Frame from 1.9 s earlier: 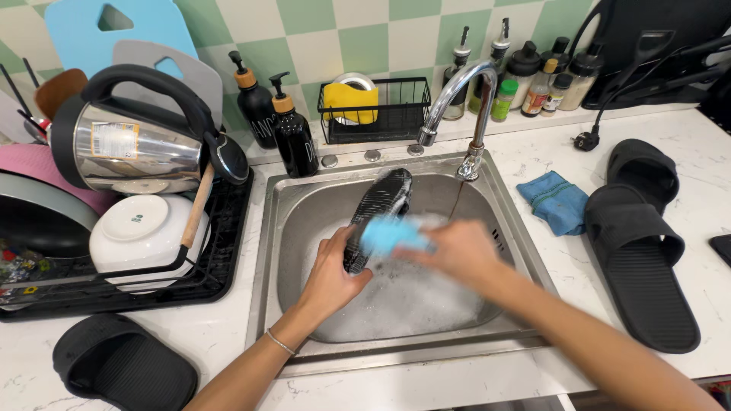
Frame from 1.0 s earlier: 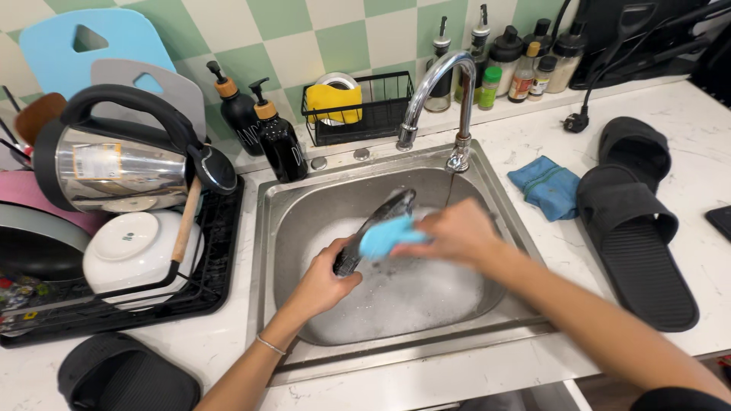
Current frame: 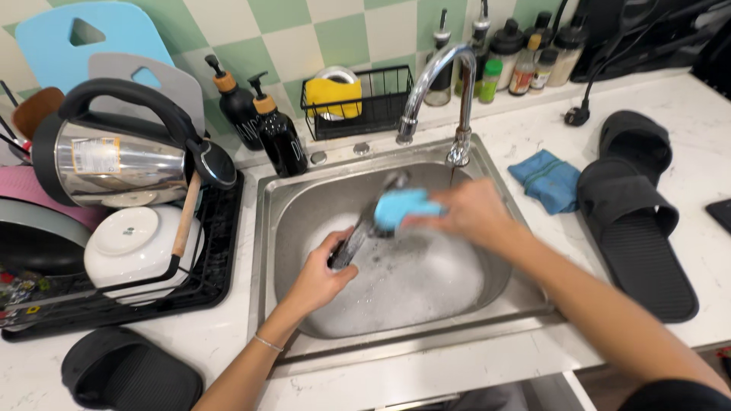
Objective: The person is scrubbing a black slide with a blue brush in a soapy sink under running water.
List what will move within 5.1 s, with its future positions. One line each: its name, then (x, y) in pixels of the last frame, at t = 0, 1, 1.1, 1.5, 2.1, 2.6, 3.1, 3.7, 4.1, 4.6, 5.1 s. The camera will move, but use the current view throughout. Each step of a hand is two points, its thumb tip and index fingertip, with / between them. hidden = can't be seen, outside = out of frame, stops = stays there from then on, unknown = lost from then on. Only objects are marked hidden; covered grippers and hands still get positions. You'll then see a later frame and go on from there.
black slide sandal: (368, 225) (365, 210) (372, 213) (366, 211) (377, 217) (362, 255) (359, 267) (360, 261) stops
blue scrub brush: (407, 209) (406, 201) (378, 256) (415, 172) (410, 183) (387, 193) (372, 239) (402, 194) (395, 220) (400, 221) (412, 205)
left hand: (353, 268)/(352, 231) (363, 265)/(338, 217) (369, 272)/(345, 213) (359, 264)/(346, 210) (378, 293)/(362, 219) (369, 247)/(373, 233) (363, 248)/(359, 230) (360, 249)/(357, 237) (356, 246)/(350, 231) (354, 240)/(353, 224) (356, 238)/(355, 224)
right hand: (412, 232)/(432, 205) (408, 223)/(438, 213) (387, 277)/(405, 251) (418, 186)/(429, 207) (409, 205)/(416, 215) (391, 222)/(399, 234) (386, 255)/(390, 235) (408, 207)/(422, 191) (406, 235)/(412, 215) (412, 235)/(419, 213) (418, 220)/(427, 202)

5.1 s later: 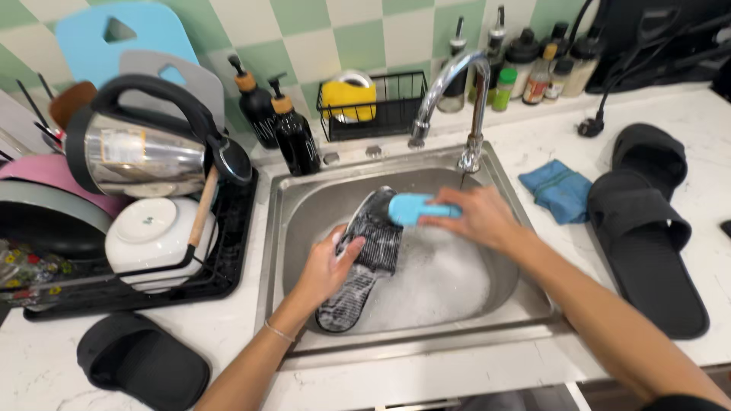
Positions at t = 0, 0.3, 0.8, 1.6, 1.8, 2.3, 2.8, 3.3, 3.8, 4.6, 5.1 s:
black slide sandal: (362, 258) (365, 256) (359, 254) (362, 257) (360, 260) (363, 254) (355, 245) (373, 233) (386, 211) (389, 202) (389, 199)
blue scrub brush: (418, 210) (402, 219) (417, 200) (412, 195) (398, 215) (407, 201) (426, 197) (443, 171) stops
left hand: (362, 240)/(361, 226) (365, 244)/(362, 222) (354, 240)/(352, 226) (359, 240)/(359, 228) (358, 239)/(356, 223) (379, 266)/(348, 213) (334, 251)/(342, 217) (360, 237)/(359, 206) (364, 228)/(367, 186) (373, 218)/(371, 182) (372, 216)/(370, 181)
right hand: (424, 224)/(434, 208) (407, 233)/(420, 213) (421, 214)/(435, 197) (414, 210)/(429, 194) (407, 232)/(418, 214) (409, 214)/(425, 202) (428, 205)/(448, 192) (460, 148)/(453, 154) (451, 146)/(449, 155) (448, 142)/(447, 153) (442, 141)/(445, 152)

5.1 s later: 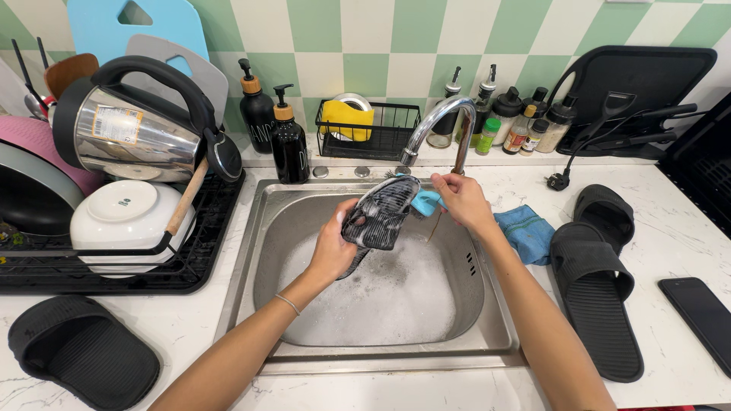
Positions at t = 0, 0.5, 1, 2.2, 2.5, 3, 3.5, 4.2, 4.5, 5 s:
black slide sandal: (376, 221) (377, 222) (376, 224) (372, 242) (367, 245) (375, 244) (378, 240) (378, 233) (385, 225) (384, 212)
blue scrub brush: (427, 202) (426, 202) (428, 203) (422, 187) (416, 187) (415, 183) (416, 186) (432, 203) stops
left hand: (357, 235)/(361, 202) (356, 235)/(362, 202) (353, 237)/(362, 204) (359, 242)/(357, 209) (353, 239)/(354, 212) (364, 241)/(369, 215) (371, 243)/(362, 208) (381, 218)/(365, 196) (400, 219)/(379, 188) (397, 204)/(373, 174)
right hand: (431, 176)/(433, 187) (430, 175)/(434, 188) (430, 174)/(433, 188) (433, 196)/(419, 194) (422, 188)/(413, 196) (417, 188)/(414, 192) (414, 195)/(417, 204) (420, 197)/(424, 201) (426, 189)/(427, 201) (429, 188)/(426, 202)

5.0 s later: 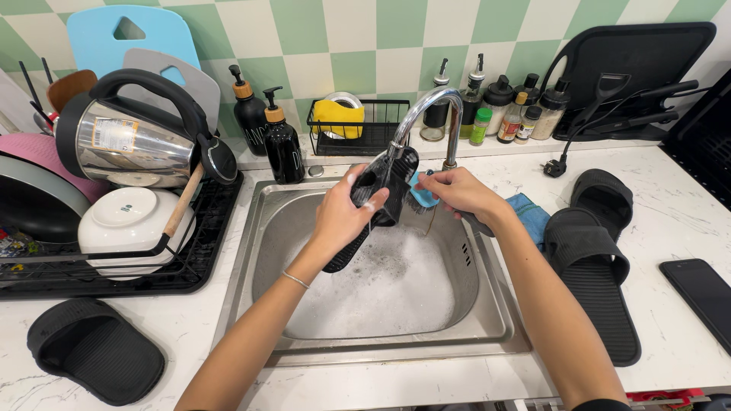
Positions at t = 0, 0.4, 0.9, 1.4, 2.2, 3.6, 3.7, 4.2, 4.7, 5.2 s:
black slide sandal: (376, 203) (374, 208) (368, 211) (373, 205) (380, 204) (366, 222) (367, 225) (366, 218) (373, 211) (387, 208)
left hand: (387, 194)/(365, 167) (377, 179)/(364, 167) (349, 182)/(354, 176) (354, 182)/(355, 171) (389, 198)/(365, 164) (347, 183)/(360, 180) (354, 186)/(368, 180) (354, 190)/(372, 172) (367, 177)/(372, 162) (385, 191)/(383, 164)
right hand: (420, 178)/(419, 193) (420, 175)/(418, 190) (414, 174)/(418, 197) (405, 179)/(406, 192) (414, 173)/(415, 193) (414, 174)/(410, 182) (410, 179)/(407, 185) (407, 187)/(408, 191) (414, 169)/(415, 189) (417, 165)/(425, 184)

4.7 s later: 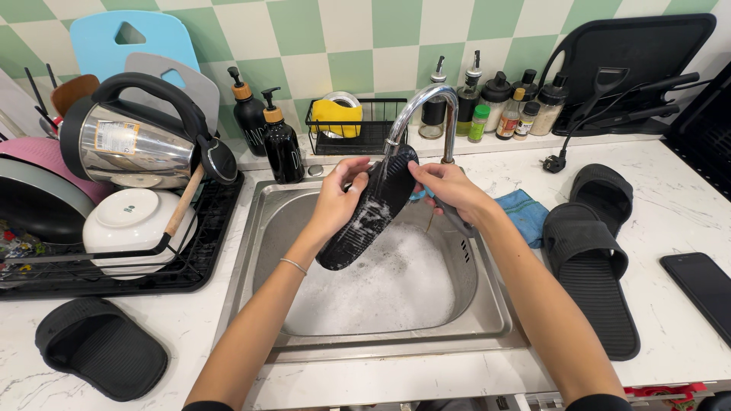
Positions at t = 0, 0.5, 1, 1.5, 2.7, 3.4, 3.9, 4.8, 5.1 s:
black slide sandal: (370, 208) (384, 205) (393, 184) (389, 200) (370, 226) (376, 232) (372, 226) (328, 225) (322, 230)
blue scrub brush: (421, 193) (434, 192) (428, 189) (419, 180) (416, 205) (418, 201) (400, 176) (405, 190) (405, 188)
left hand: (364, 174)/(369, 159) (382, 188)/(379, 161) (394, 188)/(383, 161) (384, 203)/(371, 166) (354, 226)/(355, 201) (370, 226)/(362, 203) (372, 223)/(356, 208) (334, 210)/(319, 191) (338, 218)/(328, 192)
right hand: (410, 165)/(412, 186) (414, 162)/(422, 181) (420, 160)/(416, 174) (416, 164)/(414, 177) (399, 185)/(401, 197) (413, 188)/(409, 200) (406, 188)/(404, 196) (427, 184)/(409, 201) (425, 186)/(411, 200)

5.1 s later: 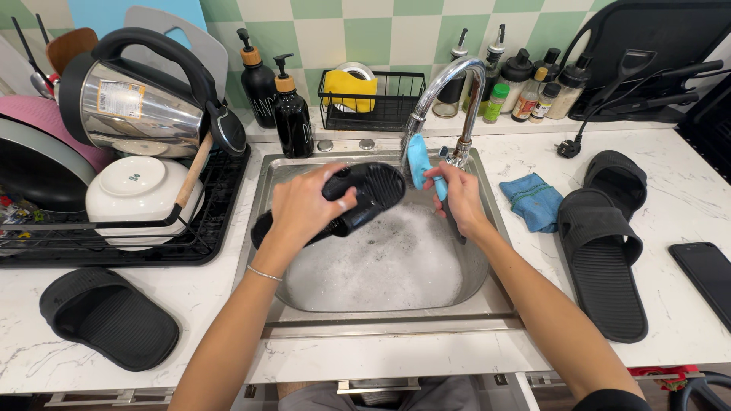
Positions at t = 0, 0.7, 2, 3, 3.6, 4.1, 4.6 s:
black slide sandal: (338, 204) (365, 202) (397, 197) (393, 203) (386, 184) (374, 187) (392, 214)
blue scrub brush: (421, 164) (419, 159) (439, 150) (438, 148) (435, 189) (427, 169) (428, 170)
left hand: (356, 192)/(345, 165) (388, 202)/(372, 169) (401, 162)/(397, 158) (378, 217)/(369, 192) (355, 193)/(345, 176) (358, 174)/(357, 154) (383, 195)/(386, 178)
right hand: (444, 164)/(427, 177) (431, 167)/(421, 176) (440, 165)/(434, 177) (443, 162)/(432, 173) (441, 166)/(433, 179) (427, 184)/(430, 170) (445, 174)/(433, 169)

